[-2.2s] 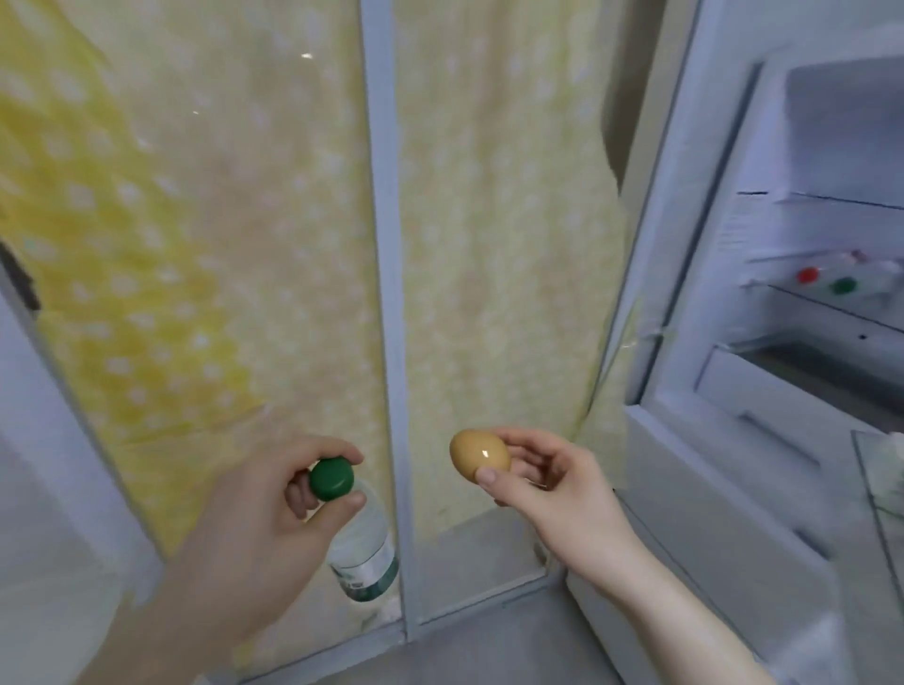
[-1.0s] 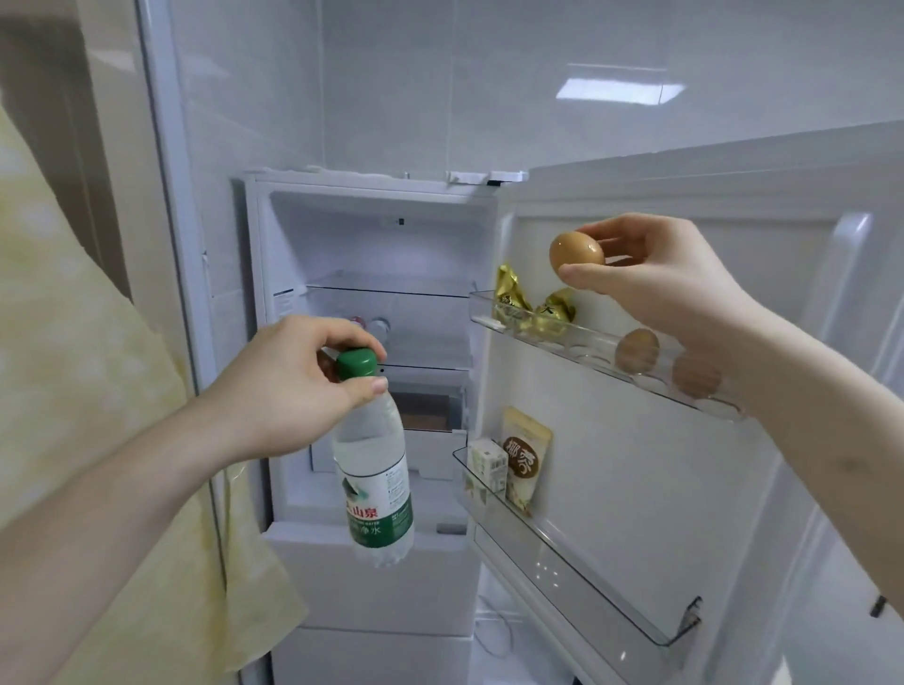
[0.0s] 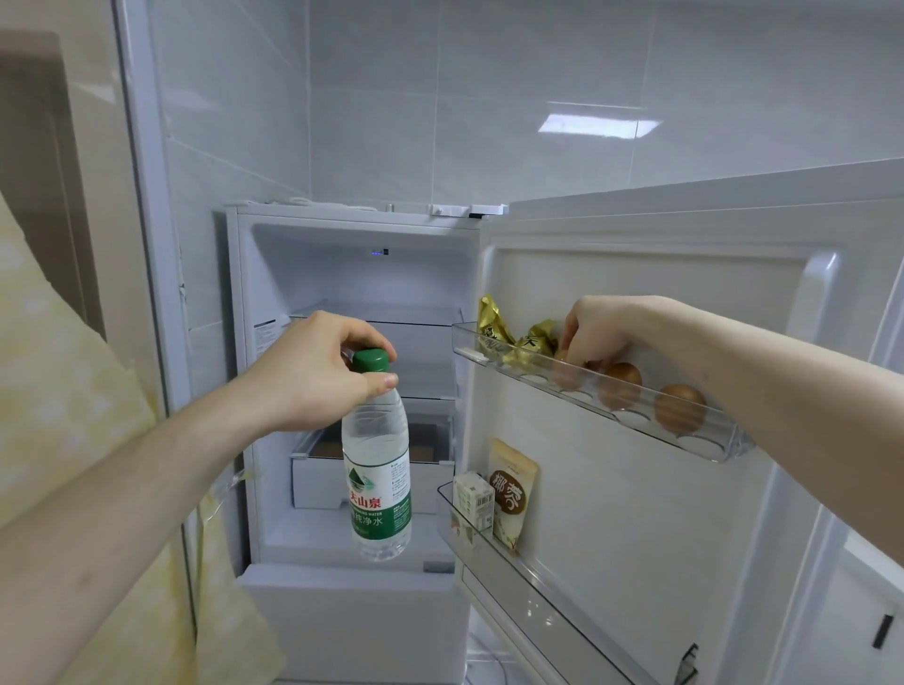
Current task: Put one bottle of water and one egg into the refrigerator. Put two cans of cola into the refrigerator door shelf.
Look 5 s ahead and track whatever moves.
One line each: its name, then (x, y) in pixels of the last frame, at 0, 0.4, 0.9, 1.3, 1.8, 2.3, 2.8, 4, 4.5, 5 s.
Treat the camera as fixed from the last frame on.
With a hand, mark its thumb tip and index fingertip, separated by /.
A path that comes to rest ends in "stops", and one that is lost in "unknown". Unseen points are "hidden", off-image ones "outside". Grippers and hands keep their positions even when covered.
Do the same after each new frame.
green-capped water bottle: (376, 459) (341, 466) (302, 461) (321, 376) (363, 352) (386, 358) (379, 353) (369, 357) hidden hidden
left hand: (397, 376)/(395, 360) (362, 382)/(362, 367) (322, 383)/(318, 368) (308, 351)/(297, 340) (354, 349)/(342, 343) (383, 372)/(371, 369) (384, 364)/(375, 365) (227, 465)/(228, 452) (102, 586)/(99, 556) outside
right hand: (559, 388)/(571, 369) (560, 344)/(571, 317) (375, 458)/(376, 451) (385, 437)/(403, 401) (400, 414)/(413, 380) (410, 419)/(421, 395) (414, 425)/(420, 396) (325, 452)/(335, 418) (172, 543)/(146, 519) outside

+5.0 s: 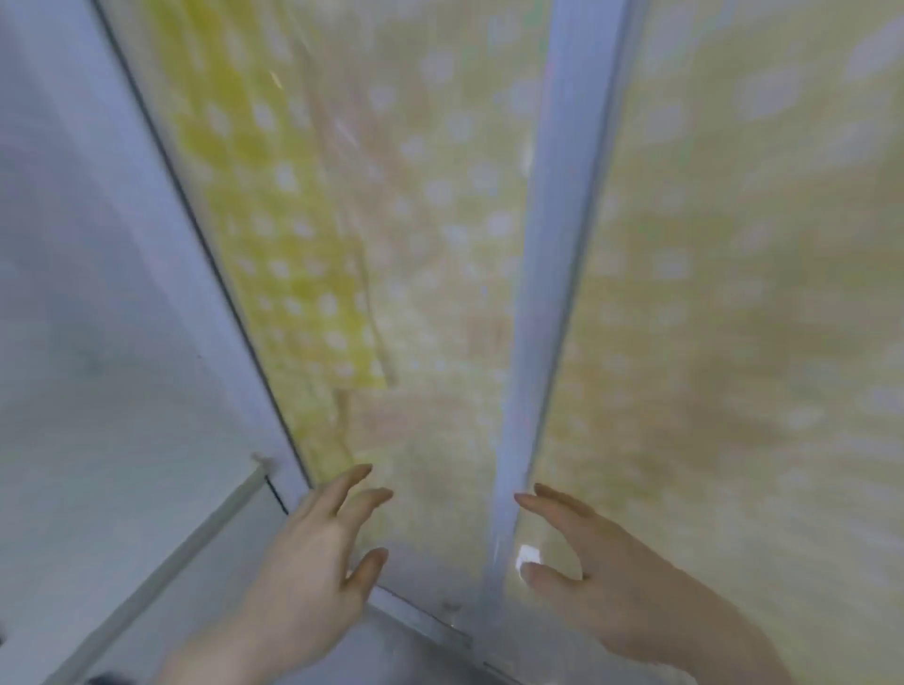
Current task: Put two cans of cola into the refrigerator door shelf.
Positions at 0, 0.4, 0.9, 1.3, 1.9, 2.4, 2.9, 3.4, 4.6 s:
left hand: (392, 538)/(399, 481) outside outside outside unknown
right hand: (522, 556)/(511, 483) (112, 622)/(115, 530) outside outside outside unknown

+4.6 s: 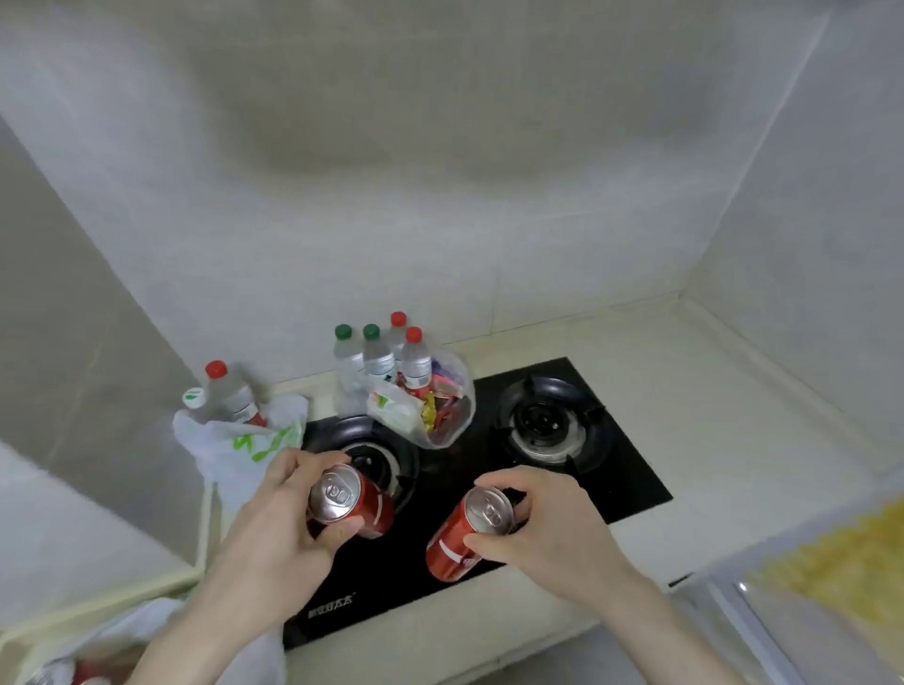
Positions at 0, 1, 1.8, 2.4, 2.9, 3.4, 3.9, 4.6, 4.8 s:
red cola can: (468, 534) outside hidden hidden hidden hidden hidden hidden hidden
red cola can: (352, 501) outside hidden hidden hidden hidden hidden hidden hidden
left hand: (356, 523)/(352, 463) outside unknown
right hand: (470, 548)/(473, 493) outside unknown

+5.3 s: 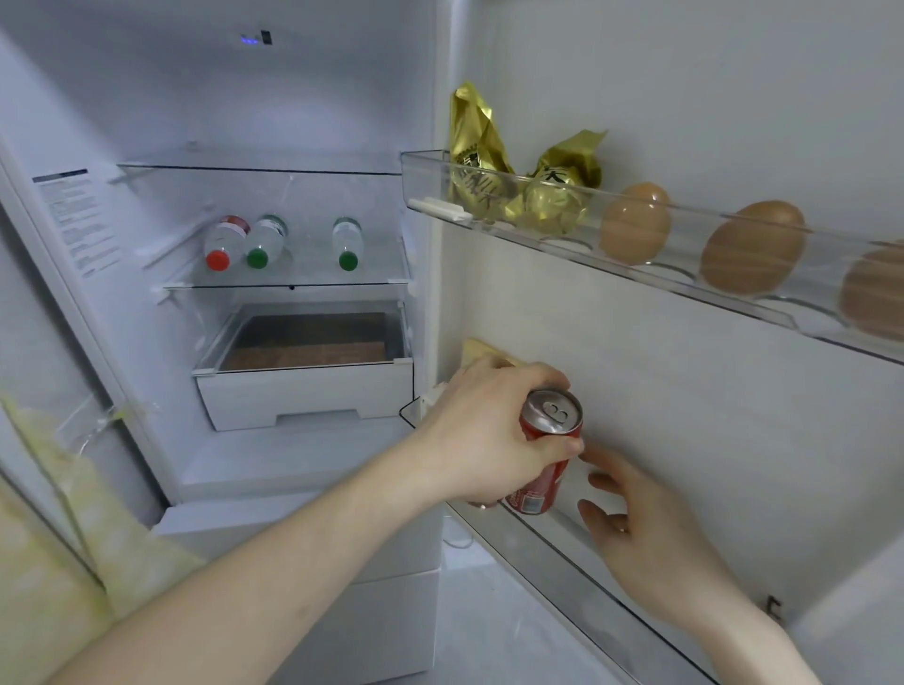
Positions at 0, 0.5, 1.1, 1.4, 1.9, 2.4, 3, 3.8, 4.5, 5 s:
red cola can: (542, 451) (538, 469) stops
left hand: (582, 441)/(565, 388) (571, 452)/(559, 403) (297, 466)/(309, 402) (40, 579)/(63, 504) outside unknown
right hand: (588, 498)/(573, 443) (588, 503)/(576, 442) (493, 469)/(472, 421) (170, 537)/(146, 464) outside unknown

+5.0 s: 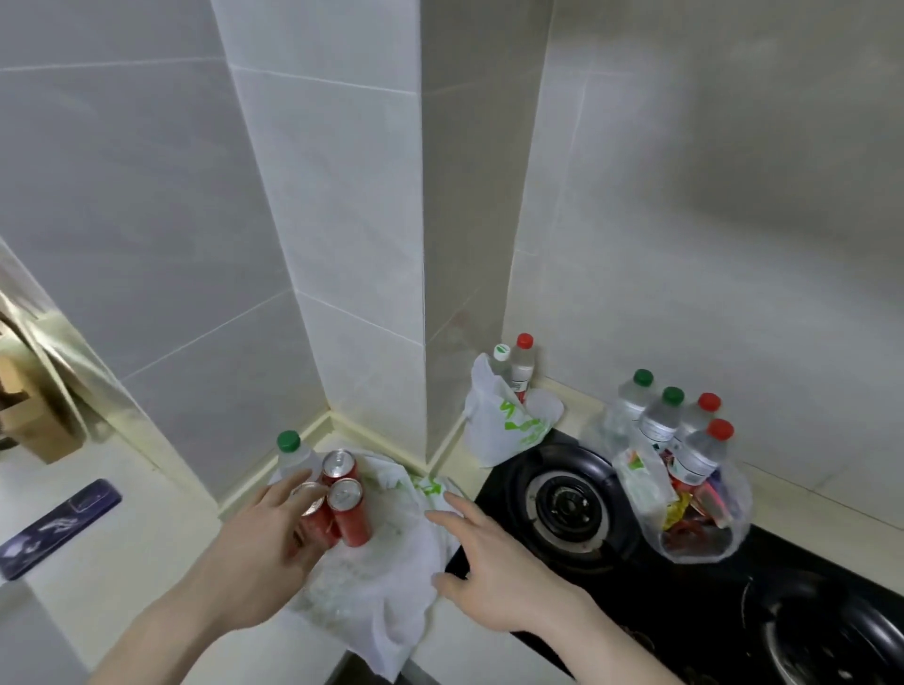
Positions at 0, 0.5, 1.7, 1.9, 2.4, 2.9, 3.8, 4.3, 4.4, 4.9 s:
red cola can: (349, 511) (348, 512) (400, 514) (465, 527) outside hidden hidden hidden hidden hidden
red cola can: (316, 514) (316, 511) (346, 493) (400, 483) (667, 564) outside hidden hidden hidden hidden
left hand: (330, 540)/(333, 484) (308, 515)/(315, 505) (318, 491)/(349, 457) (391, 479)/(412, 429) (684, 601)/(745, 537) unknown
right hand: (433, 570)/(428, 501) (341, 520)/(345, 482) (373, 521)/(404, 488) (449, 535)/(476, 498) outside unknown

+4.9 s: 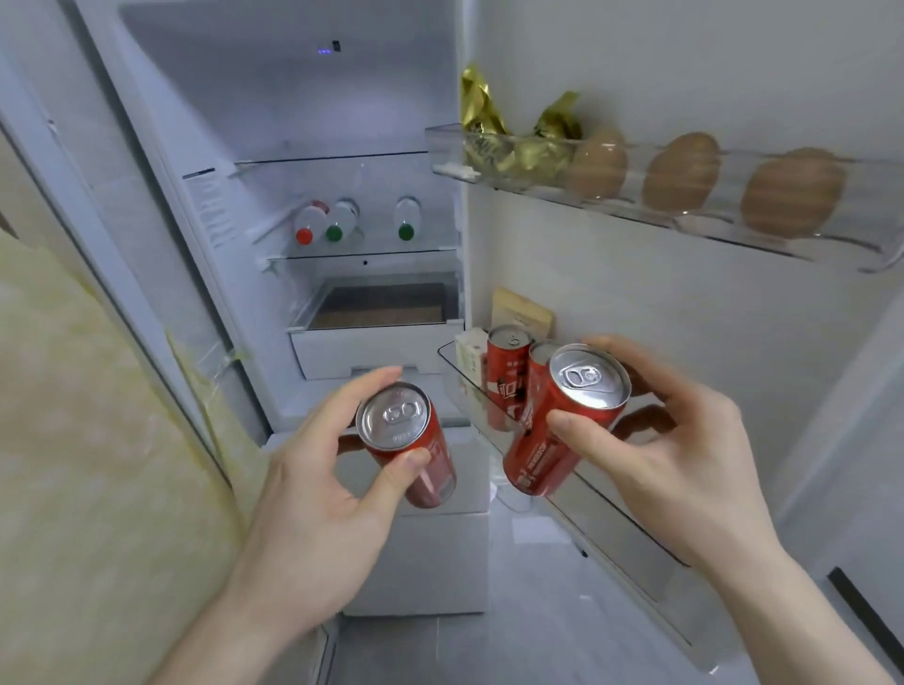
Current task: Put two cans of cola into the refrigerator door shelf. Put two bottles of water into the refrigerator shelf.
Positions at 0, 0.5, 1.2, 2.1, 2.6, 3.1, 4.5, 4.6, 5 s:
red cola can: (565, 419) (607, 378) (577, 395) hidden hidden (605, 418) hidden hidden hidden
red cola can: (408, 443) (473, 344) (471, 327) (657, 408) (663, 441) (659, 444) hidden hidden hidden
left hand: (422, 457)/(402, 377) (486, 364)/(486, 298) (490, 340)/(490, 281) (671, 395)/(644, 322) (681, 428)/(660, 362) (415, 518)/(413, 455) unknown
right hand: (559, 432)/(578, 359) (600, 386)/(626, 336) (565, 400)/(601, 353) (649, 564)/(648, 539) (657, 573)/(656, 548) (555, 565)/(523, 476) unknown

